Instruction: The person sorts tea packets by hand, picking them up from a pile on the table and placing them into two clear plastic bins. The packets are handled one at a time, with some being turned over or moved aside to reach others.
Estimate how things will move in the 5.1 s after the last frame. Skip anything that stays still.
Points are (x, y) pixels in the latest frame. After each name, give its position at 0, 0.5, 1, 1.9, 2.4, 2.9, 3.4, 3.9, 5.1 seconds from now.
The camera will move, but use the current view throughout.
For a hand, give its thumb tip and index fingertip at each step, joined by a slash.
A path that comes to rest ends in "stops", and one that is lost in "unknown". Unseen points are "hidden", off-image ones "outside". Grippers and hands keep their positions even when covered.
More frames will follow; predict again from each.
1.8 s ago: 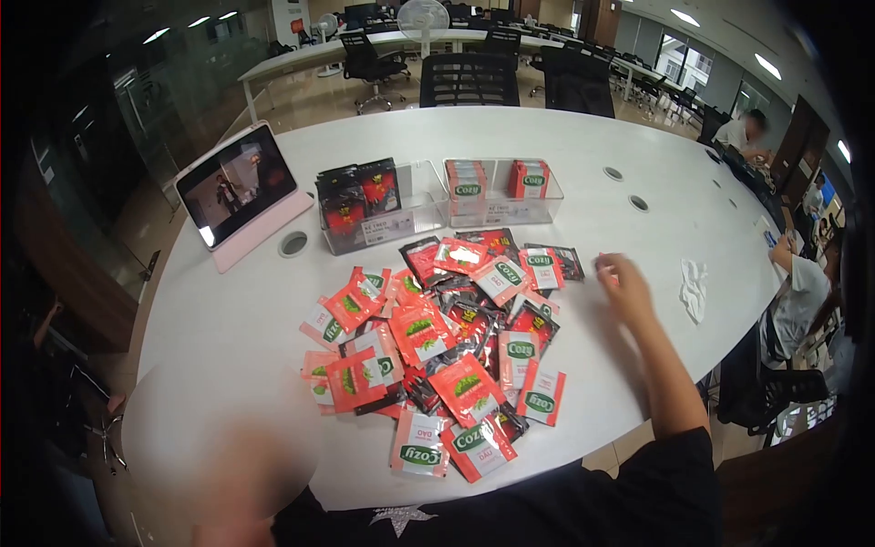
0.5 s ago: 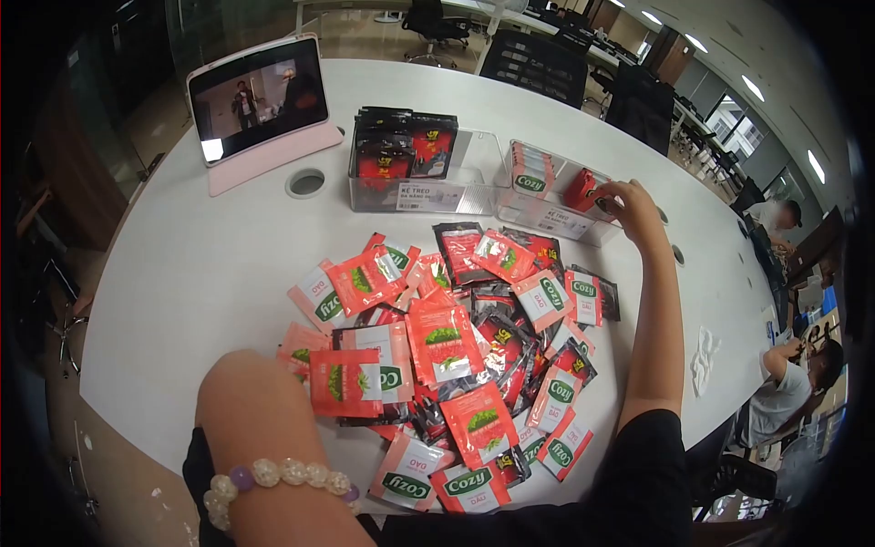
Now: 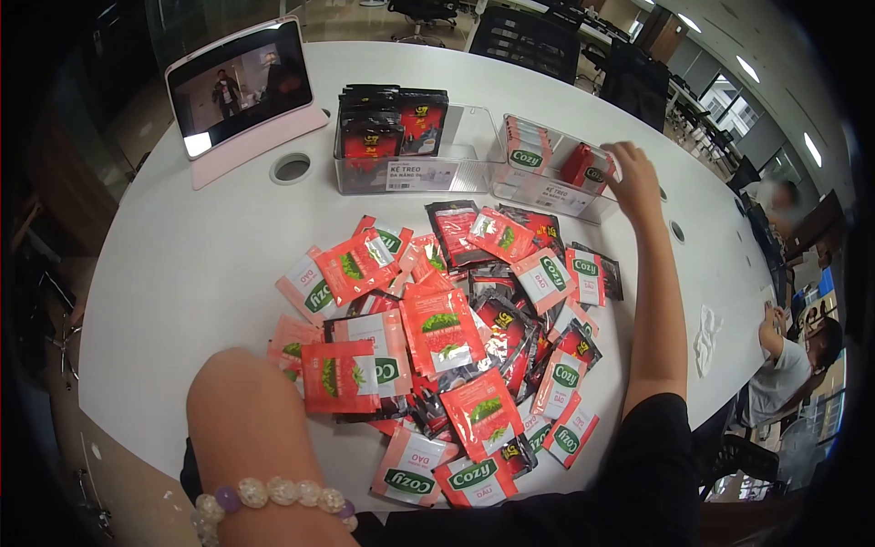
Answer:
red Cozy tea packet: (585, 276) (585, 276) (595, 291) (631, 184) (684, 198) (684, 198) (684, 198) hidden hidden
red Cozy tea packet: (500, 235) (500, 235) (500, 235) (500, 235) (492, 234) (507, 207) (563, 228) (606, 178) (605, 171)
left hand: (463, 540)/(480, 516) (460, 545)/(481, 520) outside/(484, 536) (518, 268)/(533, 237) (531, 180)/(546, 151) (509, 180)/(509, 170) (594, 228)/(593, 214) (529, 258)/(525, 231) (528, 258)/(519, 241)
right hand: (609, 170)/(607, 151) (590, 269)/(587, 253) (592, 277)/(587, 270) (612, 175)/(612, 173) (516, 240)/(519, 213) (550, 199)/(538, 176) (621, 236)/(620, 208) (616, 178)/(615, 172) (552, 236)/(550, 232)

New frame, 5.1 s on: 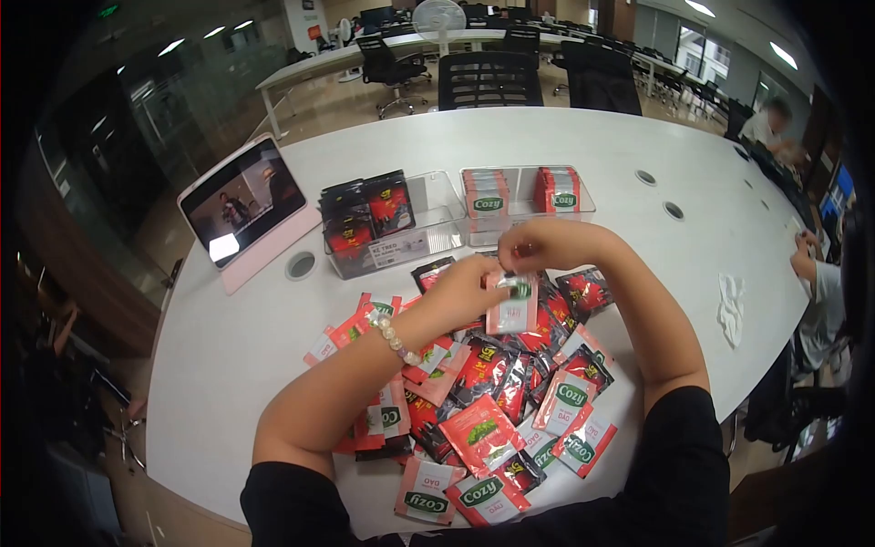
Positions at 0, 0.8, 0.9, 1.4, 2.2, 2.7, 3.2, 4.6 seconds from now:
pink Cozy tea packet: (511, 304) (487, 209) stops
black and red packet: (432, 275) (432, 275) (432, 275) (417, 246) (396, 207) (388, 213) (388, 213) hidden
black and red packet: (386, 449) (386, 449) (386, 449) (386, 449) (386, 449) (386, 449) (386, 449) (408, 188)
red Cozy tea packet: (361, 427) (361, 427) (361, 427) (361, 427) (361, 427) (361, 427) (345, 416) (321, 381)
left hand: (503, 294)/(494, 282) (441, 247)/(428, 224) (437, 296)/(426, 264) (448, 295)/(441, 284) (387, 195)/(390, 181) (358, 310)/(351, 275) (357, 392)/(355, 349) (396, 165)/(392, 162)
right hand: (514, 270)/(512, 267) (517, 204)/(508, 194) (514, 204)/(509, 193) (518, 203)/(514, 180) (515, 221)/(512, 195) (513, 223)/(508, 199) (514, 226)/(507, 202) (512, 228)/(503, 205)

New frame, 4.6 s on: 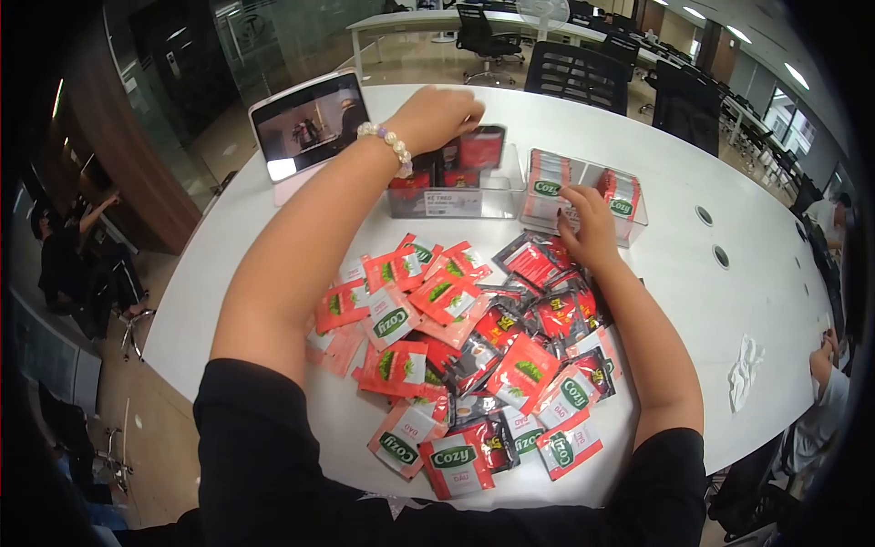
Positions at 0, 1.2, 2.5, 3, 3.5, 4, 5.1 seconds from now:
black and red packet: (477, 148) (457, 169) stops
red Cozy tea packet: (342, 304) (342, 304) (621, 197) (615, 193) (617, 200) (617, 200) hidden
pink Cozy tea packet: (390, 317) (390, 317) (390, 317) (390, 317) (390, 326) (512, 196) (553, 198)
left hand: (472, 124)/(468, 120) (360, 267)/(367, 232) (403, 235)/(401, 210) (403, 271)/(405, 239) (374, 333)/(400, 301) (473, 194)/(468, 185) (452, 345)/(450, 315)
right hand: (565, 215)/(563, 190) (563, 217)/(559, 192) (624, 205)/(620, 199) (621, 191)/(615, 171) (586, 202)/(577, 180) (611, 192)/(601, 169) (593, 205)/(586, 183)

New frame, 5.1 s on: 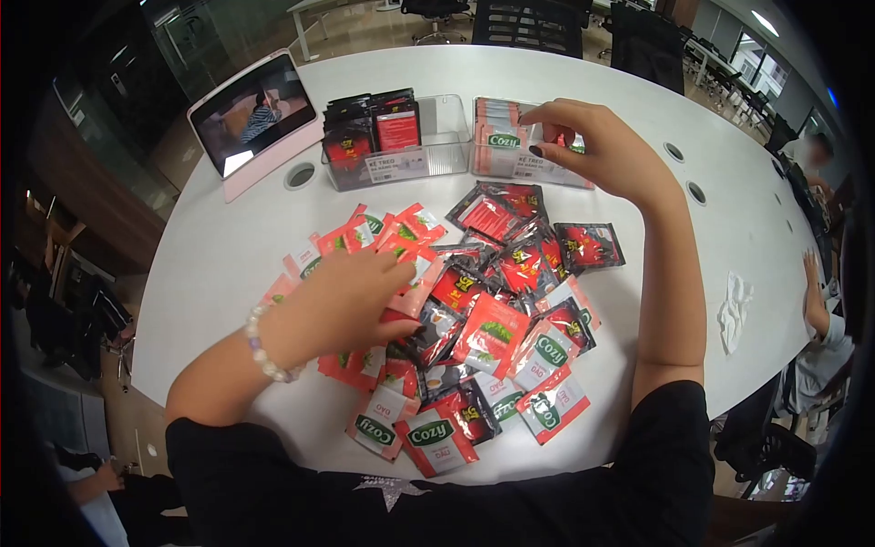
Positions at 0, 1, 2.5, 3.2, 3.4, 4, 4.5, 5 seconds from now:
pink Cozy tea packet: (417, 282) (528, 120) (491, 142) hidden hidden hidden hidden hidden
pink Cozy tea packet: (543, 357) (543, 357) (537, 117) (499, 150) stops
red Cozy tea packet: (552, 406) (552, 406) (552, 406) (552, 406) (552, 406) (553, 427) (586, 246) (583, 135)
left hand: (408, 316)/(401, 284) (462, 297)/(476, 277) (463, 339)/(474, 324) (459, 337)/(470, 321) (461, 332)/(471, 320) (461, 330)/(473, 320) (465, 335)/(472, 324) (463, 337)/(469, 319)
right hand: (541, 145)/(531, 123) (549, 116)/(539, 107) (541, 93)/(542, 84) (529, 144)/(520, 117) (581, 381)/(582, 341) (568, 439)/(545, 409) (631, 234)/(625, 220) (601, 152)/(591, 140)

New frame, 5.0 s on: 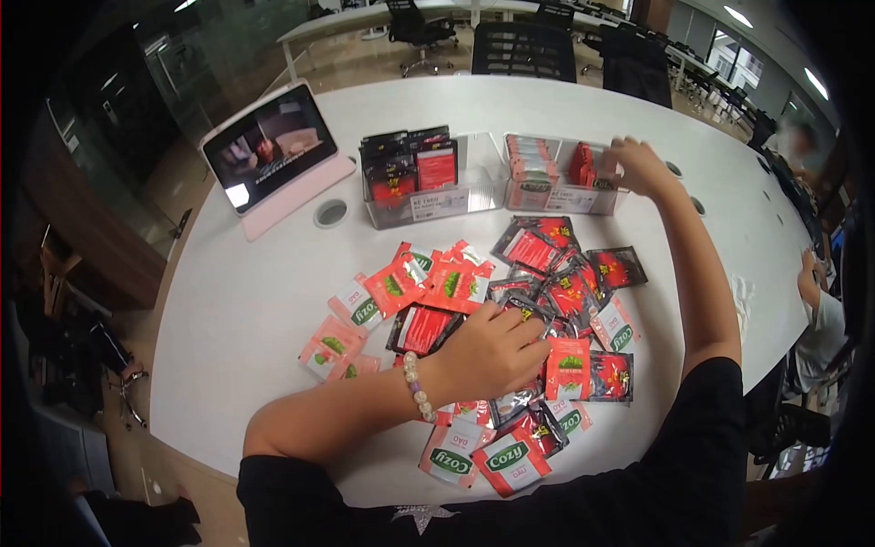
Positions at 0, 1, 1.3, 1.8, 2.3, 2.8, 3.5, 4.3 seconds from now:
pink Cozy tea packet: (358, 305) (358, 305) (358, 305) (358, 305) (333, 290) (541, 143) (538, 154) (536, 185)
right hand: (620, 182)/(610, 172) (605, 175)/(581, 158) (553, 189)/(534, 164) (389, 317)/(362, 276) (344, 290)/(317, 273) (568, 131)/(566, 118) (564, 153)/(563, 149) (432, 272)/(406, 254)

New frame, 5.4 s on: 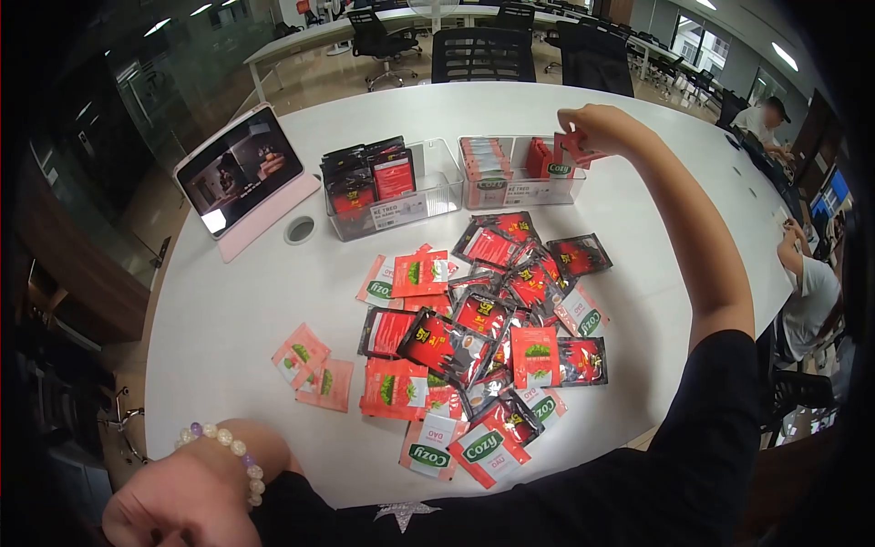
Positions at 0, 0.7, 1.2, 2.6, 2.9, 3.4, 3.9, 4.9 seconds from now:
red Cozy tea packet: (574, 149) (564, 161) (563, 150) (556, 172) (556, 172) (556, 172) hidden hidden
red Cozy tea packet: (535, 356) (535, 356) (535, 356) (535, 356) (534, 354) (530, 329) (556, 139) (560, 175)
red Cozy tea packet: (489, 454) (489, 454) (489, 454) (489, 454) (489, 454) (489, 454) (489, 454) (487, 293)
right hand: (586, 141)/(570, 128) (569, 158)/(556, 148) (571, 124)/(573, 131) (569, 332)/(566, 309) (544, 371)/(535, 329) (542, 367)/(519, 343) (560, 134)/(551, 127) (505, 323)/(504, 296)

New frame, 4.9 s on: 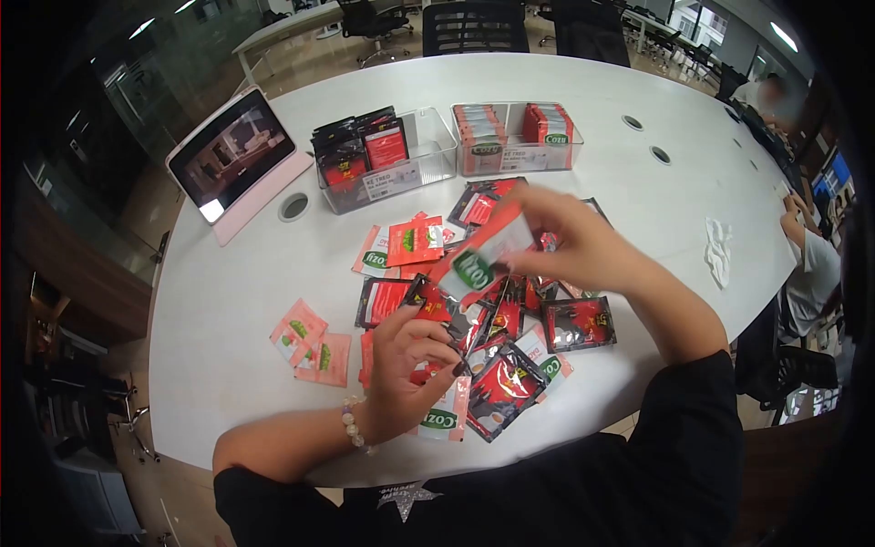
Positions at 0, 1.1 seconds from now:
red Cozy tea packet: (483, 256) (568, 120)
left hand: (449, 369)/(425, 318) (457, 388)/(461, 379)
right hand: (500, 283)/(498, 254) (581, 116)/(574, 106)

